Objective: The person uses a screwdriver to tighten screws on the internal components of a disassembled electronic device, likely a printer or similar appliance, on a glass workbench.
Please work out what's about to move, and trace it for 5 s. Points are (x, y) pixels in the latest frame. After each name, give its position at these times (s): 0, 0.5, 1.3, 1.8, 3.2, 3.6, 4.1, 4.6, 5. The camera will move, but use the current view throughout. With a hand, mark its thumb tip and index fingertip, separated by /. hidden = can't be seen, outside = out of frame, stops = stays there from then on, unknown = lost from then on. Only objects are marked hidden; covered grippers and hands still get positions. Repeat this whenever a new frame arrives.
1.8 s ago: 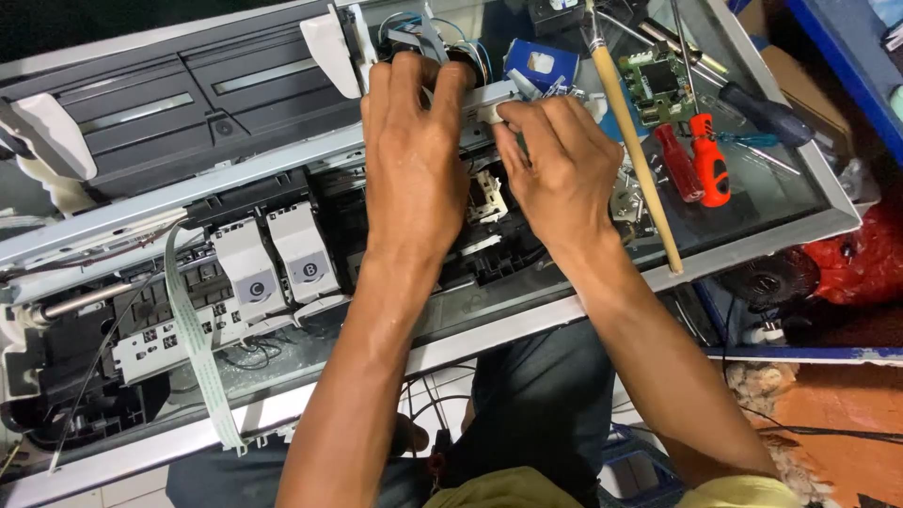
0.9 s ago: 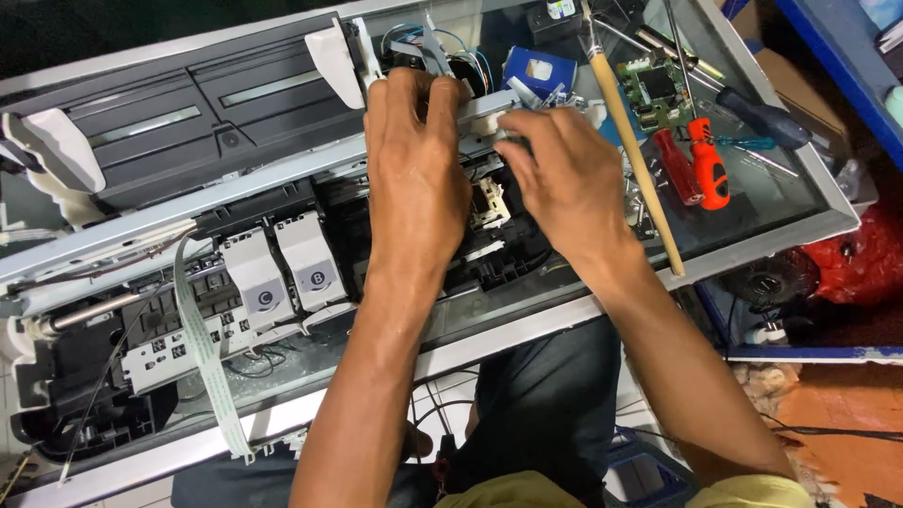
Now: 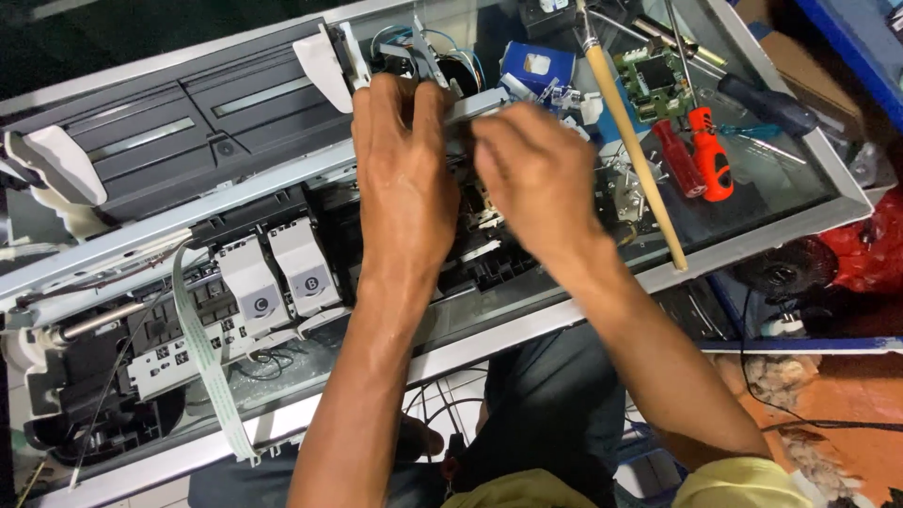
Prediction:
left hand: (398, 138)/(436, 110) (423, 137)/(445, 101) (410, 150)/(445, 104) (410, 139)/(445, 103) (441, 129)/(446, 99) (424, 133)/(443, 102) (443, 125)/(444, 98) (443, 124)/(445, 100) (429, 139)/(446, 87)
right hand: (482, 139)/(474, 131) (516, 122)/(530, 99) (500, 107)/(496, 112) (494, 112)/(499, 116) (491, 118)/(496, 116) (514, 113)/(529, 113) (501, 121)/(513, 96) (500, 133)/(513, 93) (583, 132)/(569, 76)

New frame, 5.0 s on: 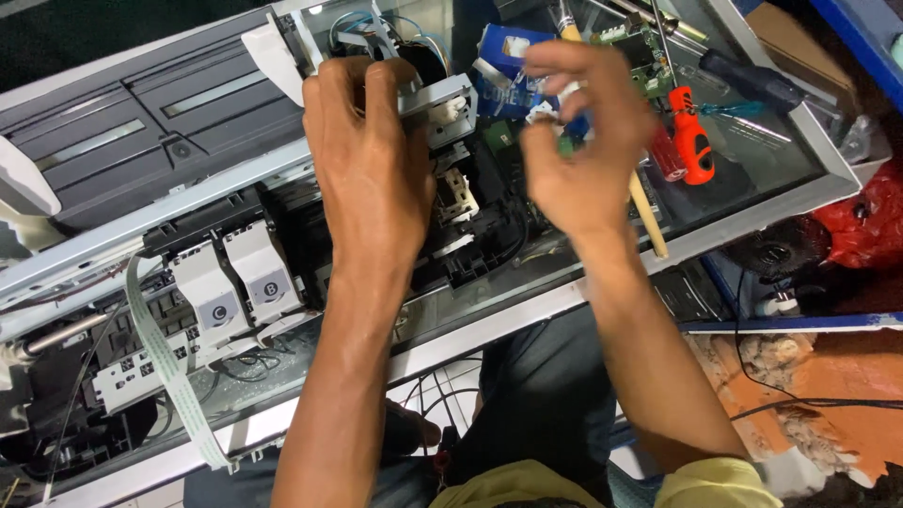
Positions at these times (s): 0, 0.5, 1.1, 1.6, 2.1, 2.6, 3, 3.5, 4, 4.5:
left hand: (389, 133)/(399, 78) (505, 168)/(522, 151) (586, 239)/(572, 225) (593, 257)/(579, 224) (600, 275)/(563, 305) (604, 279)/(562, 305) stops
right hand: (550, 119)/(529, 61) (726, 165)/(720, 160) (655, 178)/(654, 163) (642, 181)/(629, 162) (614, 207)/(606, 184) (597, 210)/(592, 192) (634, 184)/(628, 158) (626, 170)/(619, 148) (625, 208)/(639, 185) (659, 229)/(664, 193)

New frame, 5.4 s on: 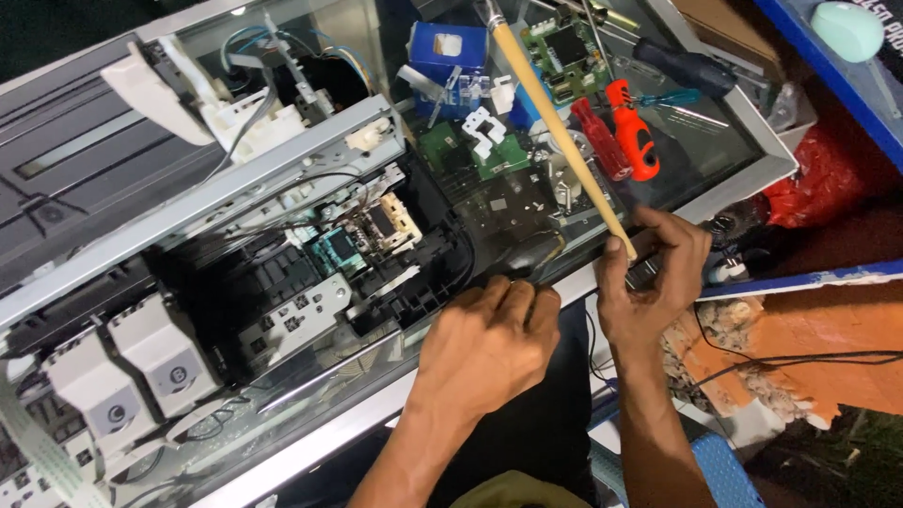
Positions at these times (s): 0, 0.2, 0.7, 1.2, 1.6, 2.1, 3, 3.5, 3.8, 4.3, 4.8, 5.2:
left hand: (541, 303)/(532, 311) (545, 304)/(531, 314) (553, 300)/(533, 308) (556, 303)/(534, 311) (559, 307)/(535, 314) (557, 309)/(542, 284) (546, 308)/(531, 312) (566, 308)/(531, 329) (564, 309)/(528, 334) (559, 305)/(537, 306) (557, 303)/(530, 317) (552, 301)/(535, 305)
right hand: (621, 235)/(639, 214) (618, 235)/(638, 215) (599, 232)/(609, 219) (611, 176)/(619, 152) (603, 152)/(612, 157) (589, 224)/(605, 222) (616, 215)/(637, 215) (595, 190)/(608, 180) (603, 179)/(607, 180) (613, 185)/(616, 186) (588, 198)/(605, 190) (601, 183)/(608, 189)

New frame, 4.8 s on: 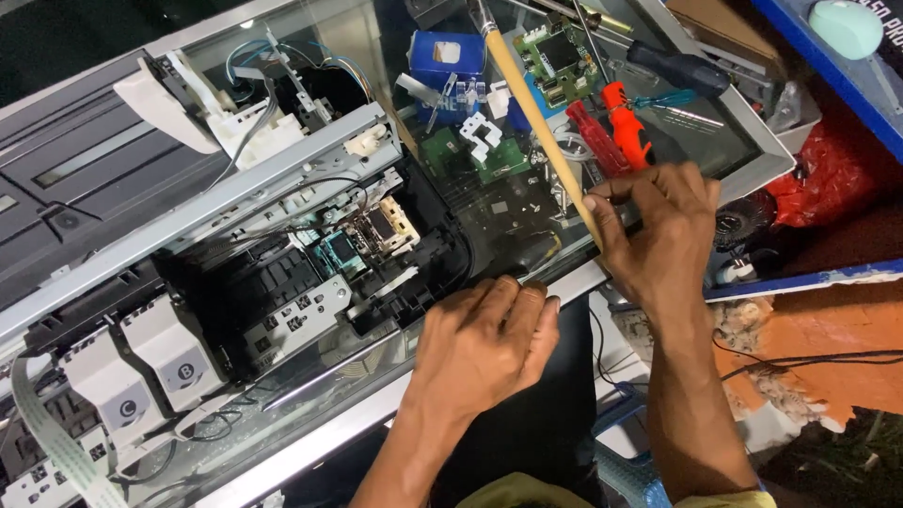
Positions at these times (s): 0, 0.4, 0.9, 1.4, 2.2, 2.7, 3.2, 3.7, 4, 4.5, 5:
long black-handled screwdriver: (406, 323) (406, 323) (406, 323) (406, 323) (406, 323) (406, 323) (406, 323) (406, 323) (414, 322) (504, 329) (533, 357)
small metal screw: hidden hidden hidden hidden (534, 312) (543, 373) (474, 351) (452, 353) (454, 350) (332, 412) (398, 270)
left hand: (552, 300)/(527, 314) (547, 298)/(531, 303) (554, 303)/(533, 305) (548, 309)/(536, 312) (518, 314)/(530, 299) (539, 387)/(541, 374) (471, 357)/(470, 341) (449, 360)/(443, 352) (450, 359)/(449, 350) (327, 424)/(321, 416) (396, 293)/(394, 262)
right hand: (585, 198)/(601, 190) (597, 183)/(604, 188) (597, 196)/(598, 193) (531, 185)/(538, 181) (543, 321)/(542, 305) (538, 379)/(546, 366) (497, 307)/(500, 259) (501, 309)/(492, 276) (505, 319)/(491, 287) (603, 354)/(591, 323) (592, 437)/(580, 397)

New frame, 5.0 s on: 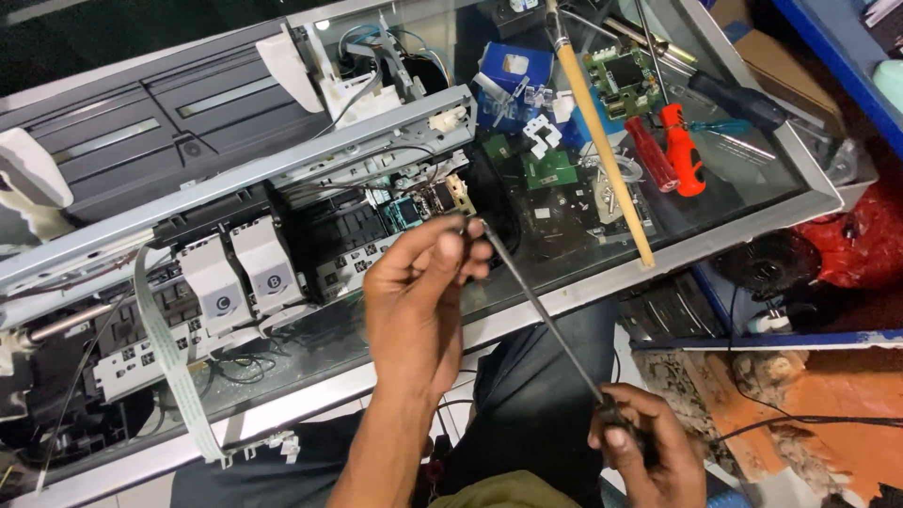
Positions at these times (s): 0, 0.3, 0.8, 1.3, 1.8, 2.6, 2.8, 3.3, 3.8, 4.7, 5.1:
long black-handled screwdriver: (562, 346) (565, 348) (546, 346) (510, 329) (512, 307) (521, 288) (524, 284) (523, 279) (523, 277) (523, 275) (521, 268)
small metal screw: (464, 227) (470, 220) (455, 214) (419, 174) (468, 126) hidden hidden hidden hidden hidden hidden
left hand: (460, 246)/(461, 221) (463, 235)/(474, 216) (449, 226)/(466, 209) (416, 183)/(431, 169) (466, 177)/(479, 169) (409, 127)/(433, 79) (403, 131)/(435, 77) (410, 122)/(433, 73) (410, 121)/(435, 75) (410, 126)/(436, 83) (409, 123)/(436, 83)
right hand: (610, 423)/(602, 389) (612, 424)/(606, 388) (593, 434)/(590, 384) (552, 418)/(541, 371) (537, 406)/(535, 350) (547, 367)/(540, 310) (550, 365)/(542, 308) (553, 359)/(543, 302) (551, 360)/(544, 301) (546, 355)/(541, 297) (539, 357)/(542, 319)

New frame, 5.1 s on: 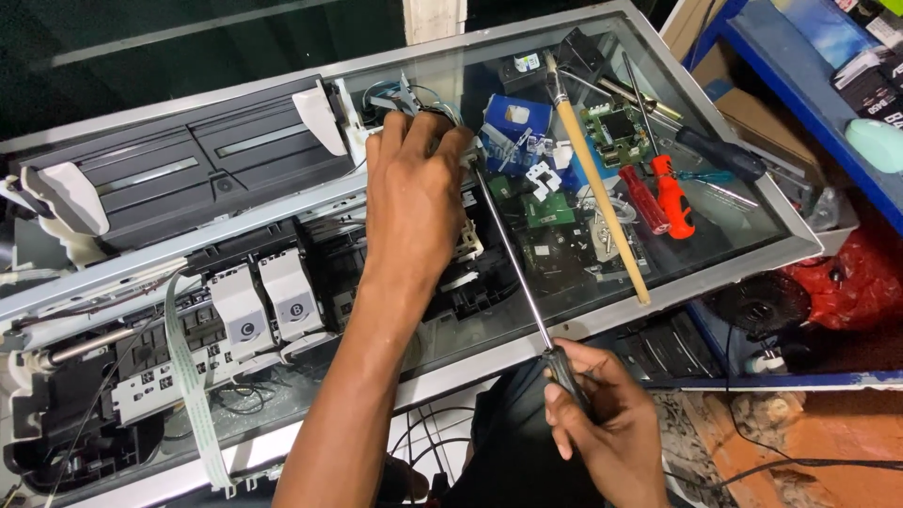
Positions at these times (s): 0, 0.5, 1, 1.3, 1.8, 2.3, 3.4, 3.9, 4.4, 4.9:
long black-handled screwdriver: (531, 299) (528, 306) (530, 304) (532, 302) (541, 307) (583, 344) (662, 343) (659, 338) (648, 341) (549, 340)
small metal screw: hidden hidden hidden hidden hidden hidden hidden hidden (603, 221) (488, 191)
left hand: (431, 165)/(457, 131) (434, 165)/(457, 128) (440, 163)/(459, 122) (441, 163)/(460, 123) (431, 162)/(461, 123) (484, 181)/(510, 146) (557, 210)/(577, 218) (550, 241)/(581, 241) (599, 229)/(613, 222) (478, 199)/(476, 184)
right hand: (547, 385)/(550, 349) (558, 382)/(545, 342) (557, 379)/(553, 342) (562, 380)/(555, 340) (572, 391)/(568, 352) (618, 435)/(614, 397) (689, 423)/(686, 392) (689, 422)/(685, 391) (676, 442)/(672, 407) (591, 445)/(579, 407)

